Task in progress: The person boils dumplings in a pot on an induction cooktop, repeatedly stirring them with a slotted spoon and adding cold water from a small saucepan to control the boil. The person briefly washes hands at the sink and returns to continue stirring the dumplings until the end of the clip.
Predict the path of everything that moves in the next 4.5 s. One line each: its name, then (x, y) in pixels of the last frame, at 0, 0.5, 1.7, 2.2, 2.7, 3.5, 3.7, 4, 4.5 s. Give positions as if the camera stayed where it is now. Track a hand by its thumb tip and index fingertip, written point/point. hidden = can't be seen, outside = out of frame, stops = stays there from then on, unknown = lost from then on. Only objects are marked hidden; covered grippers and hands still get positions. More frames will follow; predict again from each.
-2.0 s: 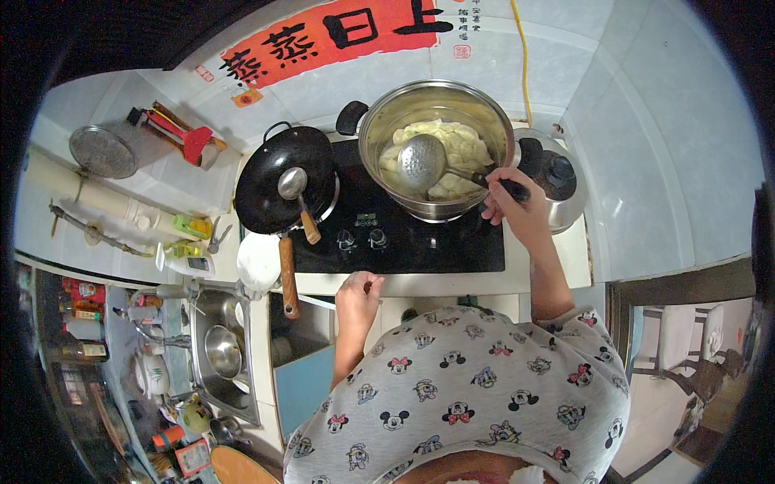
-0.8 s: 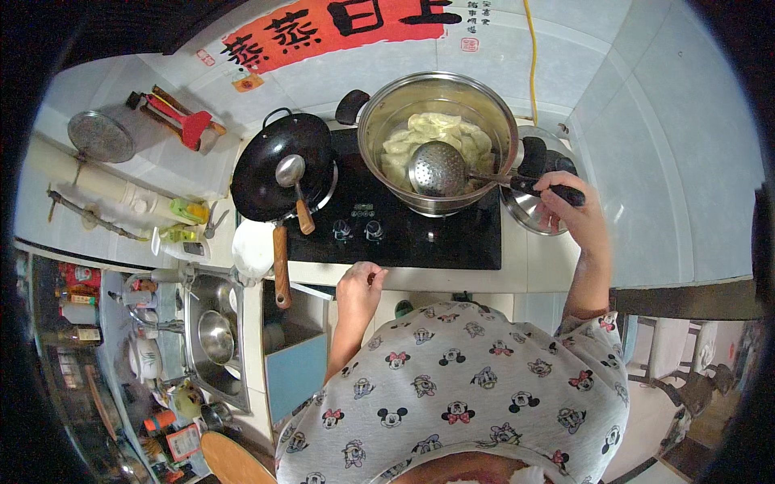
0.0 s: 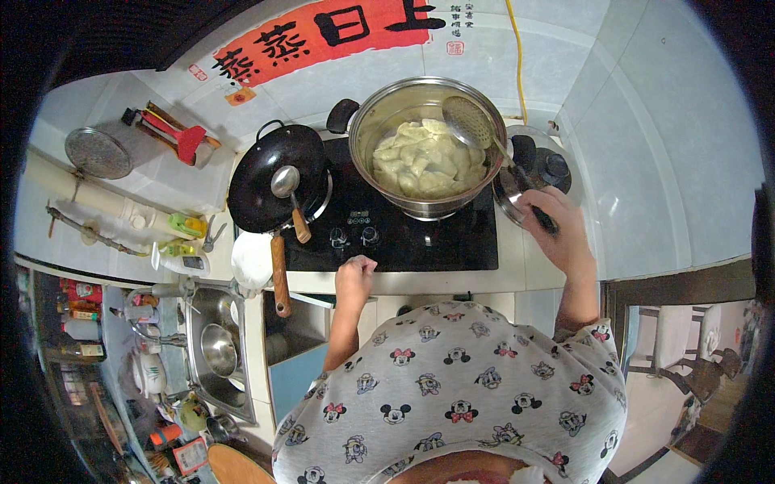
steel slotted spoon with black handle: (500, 149) (450, 180) (460, 177) (468, 158) (485, 156) (485, 153) (485, 151) (486, 152) (492, 154)
left hand: (374, 264)/(369, 267) (364, 264)/(359, 274) (369, 263)/(362, 280) (370, 263)/(362, 275) (373, 238)/(360, 226) (377, 236)/(366, 230) (377, 237)/(367, 230) (376, 238)/(367, 230) (372, 243)/(363, 241)
right hand: (528, 210)/(526, 199) (501, 203)/(497, 197) (528, 193)/(524, 188) (496, 218)/(494, 206) (504, 241)/(502, 234) (502, 242)/(500, 235) (502, 241)/(500, 234) (503, 240)/(499, 235) (515, 237)/(511, 232)

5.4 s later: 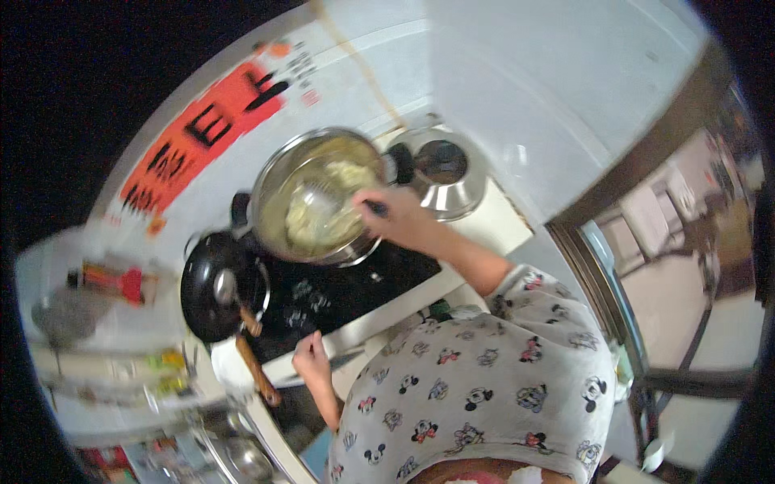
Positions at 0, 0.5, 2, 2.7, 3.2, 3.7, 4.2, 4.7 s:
steel slotted spoon with black handle: (339, 200) (350, 169) (349, 170) (360, 196) (358, 194) (359, 193) (357, 193) (358, 200)
right hand: (360, 213)/(357, 207) (423, 184)/(418, 178) (410, 203)/(406, 196) (446, 217)/(440, 210) (431, 232)/(422, 224) (420, 237)/(412, 228) (415, 239)/(407, 228) (402, 230)/(396, 222)

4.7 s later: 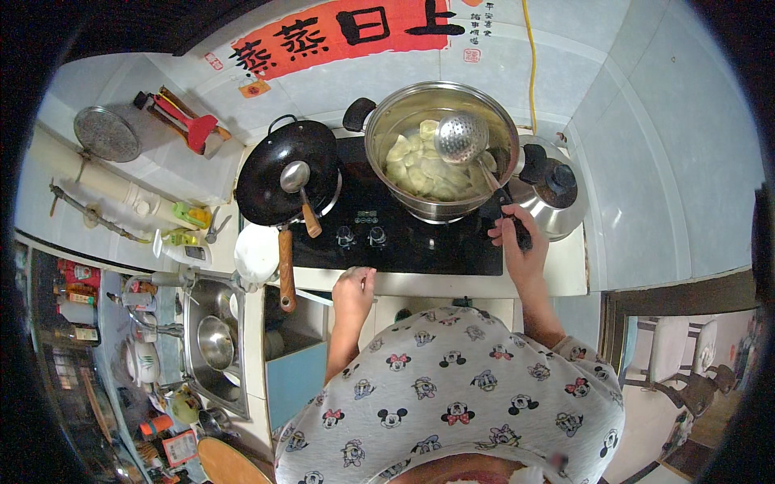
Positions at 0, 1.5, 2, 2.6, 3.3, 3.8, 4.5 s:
steel slotted spoon with black handle: (484, 171) (464, 175) (475, 159) (476, 159) (474, 155) (473, 152) (478, 157)
left hand: (373, 272)/(369, 273) (371, 274)/(367, 276) (378, 270)/(372, 268) (386, 233)/(376, 231) (378, 259)/(371, 264) (386, 272)/(376, 276) (390, 268)/(386, 270)
right hand: (508, 221)/(505, 210) (517, 225)/(510, 214) (490, 249)/(491, 233) stops

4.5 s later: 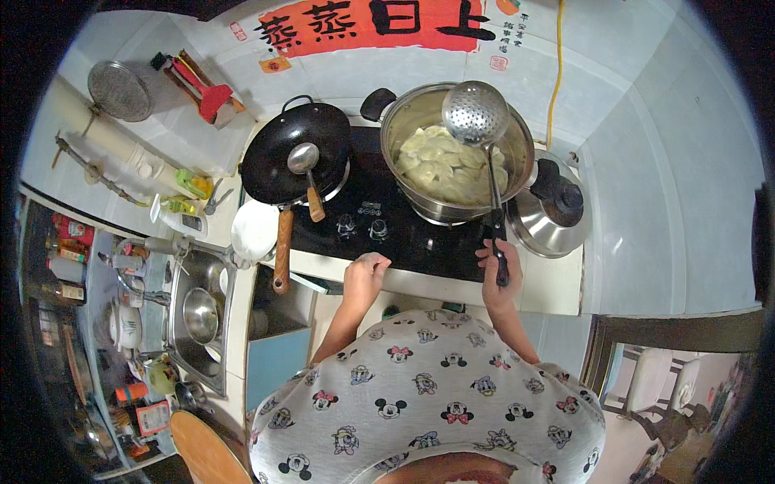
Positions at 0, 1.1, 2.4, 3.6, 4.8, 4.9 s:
steel slotted spoon with black handle: (490, 163) (497, 166) (517, 146) (477, 177) (503, 142) (501, 146)
left hand: (387, 262)/(383, 264) (145, 283)/(144, 282) (335, 230)/(326, 189) (361, 243)/(355, 215) (343, 239)/(340, 253) (343, 240)/(340, 253)
right hand: (493, 257)/(497, 240) (508, 247)/(512, 229) (540, 243)/(540, 226) (516, 187)/(512, 186) (543, 232)/(541, 220) (542, 232)/(540, 220)

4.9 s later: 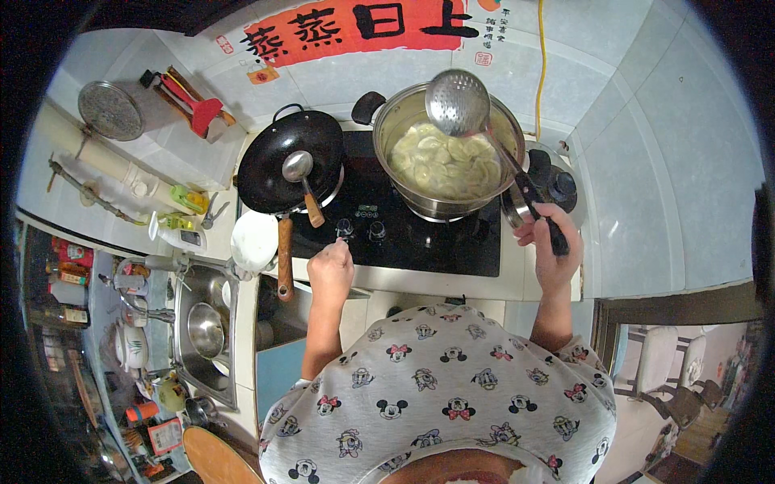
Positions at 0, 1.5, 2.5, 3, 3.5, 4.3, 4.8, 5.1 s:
steel slotted spoon with black handle: (493, 140) (504, 145) (469, 153) (519, 152) (502, 126) (253, 329) (234, 344) (245, 325)
small steel saucepan: (201, 410) (201, 410) (201, 410) (201, 410) (201, 410) (200, 422) (199, 394) (181, 370)
left hand: (344, 243)/(342, 257) (349, 258)/(348, 265) (361, 259)/(360, 267) (369, 256)/(366, 261) (378, 271)/(376, 276) (233, 432)/(240, 431) (220, 399)/(224, 397) (208, 399)/(214, 399)
right hand: (538, 220)/(536, 209) (573, 200)/(571, 194) (505, 186)/(502, 180) (557, 217)/(560, 205) (571, 208)/(568, 198) (360, 324)/(349, 316) (332, 392)/(327, 378) (374, 401)/(361, 378)

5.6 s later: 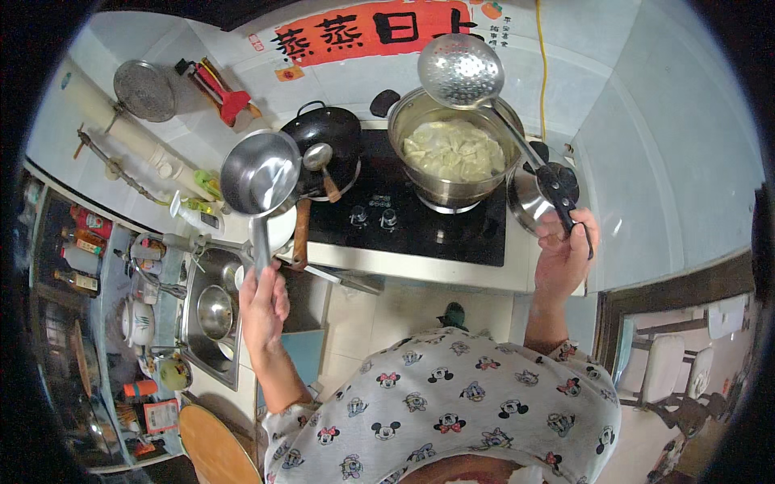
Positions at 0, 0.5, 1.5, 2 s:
steel slotted spoon with black handle: (509, 126) (531, 112) (533, 105) (538, 109)
small steel saucepan: (262, 174) (404, 53) (413, 40) (431, 56)
left hand: (267, 267)/(275, 267) (379, 140)/(379, 149) (389, 118)/(381, 125) (386, 140)/(390, 149)
right hand: (583, 226)/(574, 211) (602, 193)/(595, 184) (602, 180)/(594, 171) (609, 187)/(600, 177)

